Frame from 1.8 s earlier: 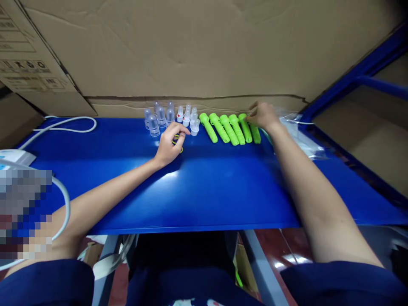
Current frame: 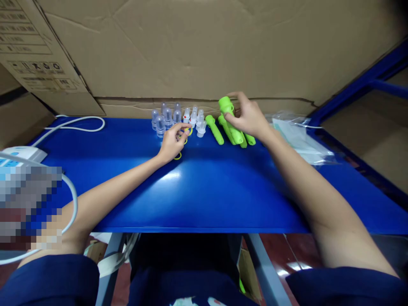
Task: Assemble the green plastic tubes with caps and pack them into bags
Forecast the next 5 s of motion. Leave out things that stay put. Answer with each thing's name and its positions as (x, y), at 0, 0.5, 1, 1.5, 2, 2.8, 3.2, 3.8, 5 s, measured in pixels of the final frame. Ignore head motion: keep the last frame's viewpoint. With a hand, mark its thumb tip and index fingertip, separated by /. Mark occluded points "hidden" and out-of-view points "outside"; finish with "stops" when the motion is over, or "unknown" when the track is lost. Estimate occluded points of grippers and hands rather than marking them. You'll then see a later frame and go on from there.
green plastic tube: (231, 120) (210, 142) (206, 147) (204, 148) (204, 146) (202, 148) (196, 147) stops
right hand: (223, 116)/(224, 99) (202, 141)/(192, 124) (199, 146)/(187, 130) (198, 147)/(188, 126) (196, 143)/(191, 122) (193, 144)/(187, 126) (188, 141)/(188, 122) (190, 140)/(191, 123) (192, 138)/(195, 125)

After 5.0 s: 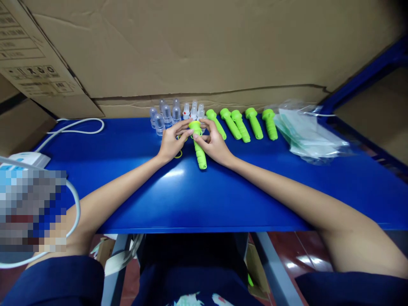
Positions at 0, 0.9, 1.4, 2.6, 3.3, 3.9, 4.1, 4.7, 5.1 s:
left hand: (196, 131)/(195, 119) (193, 131)/(194, 126) (191, 130)/(192, 125) (194, 127)/(189, 125) (196, 131)/(199, 120) (194, 131)/(199, 123) (193, 132)/(199, 123) (194, 131)/(201, 121) (193, 132)/(202, 125)
right hand: (193, 135)/(196, 121) (192, 136)/(195, 125) (193, 135)/(195, 125) (189, 139)/(194, 125) (189, 141)/(202, 127) (189, 141)/(197, 123) (189, 141)/(199, 126) (190, 138)/(203, 128) (190, 140)/(201, 125)

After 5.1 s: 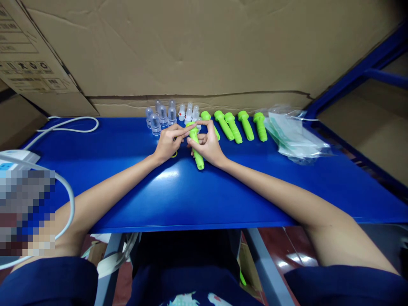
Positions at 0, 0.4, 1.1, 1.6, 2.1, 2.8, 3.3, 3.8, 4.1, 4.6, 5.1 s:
left hand: (187, 133)/(196, 126) (187, 132)/(195, 128) (190, 132)/(187, 126) (189, 132)/(186, 126) (190, 135)/(188, 135) (189, 134)/(187, 129) (191, 134)/(187, 133) (190, 134)/(187, 130) stops

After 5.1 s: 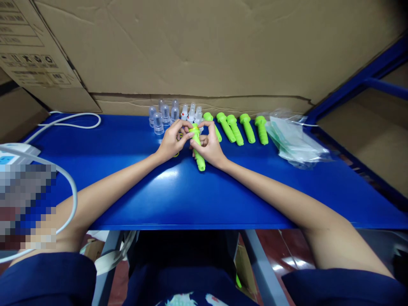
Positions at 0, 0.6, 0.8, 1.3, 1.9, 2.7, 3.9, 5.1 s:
right hand: (185, 142)/(198, 130) (186, 141)/(197, 129) (186, 141)/(197, 129) (186, 141)/(196, 130) (189, 137)/(200, 129) stops

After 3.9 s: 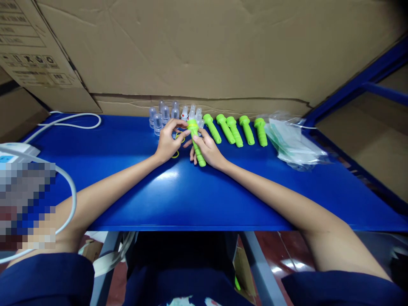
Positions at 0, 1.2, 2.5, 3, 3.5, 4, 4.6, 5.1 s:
green plastic tube: (197, 143) (198, 145) (198, 143) (195, 147) (192, 141) (198, 142) (251, 117) (245, 128)
left hand: (190, 131)/(187, 127) (188, 132)/(188, 131) (193, 132)/(190, 128) (191, 133)/(193, 132) (193, 134)/(194, 120) (192, 131)/(191, 122) (178, 121)/(184, 116) (182, 123)/(186, 120)
right hand: (191, 136)/(190, 132) (190, 137)/(190, 133) (188, 138)/(196, 130) (189, 137)/(189, 135) (186, 140)/(195, 119) (184, 144)/(192, 120) (240, 109)/(251, 101) (238, 126)/(243, 117)

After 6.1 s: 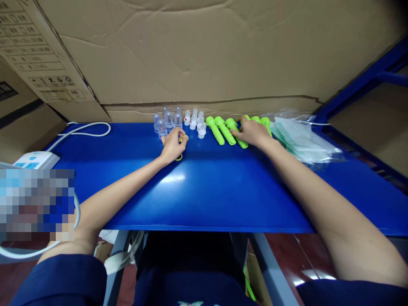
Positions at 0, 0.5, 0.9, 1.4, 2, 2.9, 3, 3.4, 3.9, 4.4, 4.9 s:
green plastic tube: (237, 133) (238, 127) (212, 133) (202, 149) (204, 150) stops
yellow rubber ring: (182, 139) (185, 134) (178, 129) (185, 136) (192, 131) (192, 134) (193, 134) (194, 134) (198, 132) stops
left hand: (186, 138)/(185, 136) (186, 129)/(185, 132) (182, 123)/(183, 127) (188, 131)/(187, 130) (194, 135)/(197, 129) (194, 136)/(195, 131) (194, 136)/(194, 132) (193, 136)/(195, 132) (198, 141)/(200, 131) (195, 142)/(198, 137) (196, 140)/(196, 133)
right hand: (228, 129)/(238, 124) (232, 121)/(239, 117) (209, 138)/(208, 121) (198, 151)/(195, 139) (198, 148)/(195, 129) (194, 147)/(193, 131) (193, 147)/(193, 132) (192, 146)/(196, 137) (193, 144)/(194, 129) (194, 144)/(197, 135) (194, 143)/(199, 136)

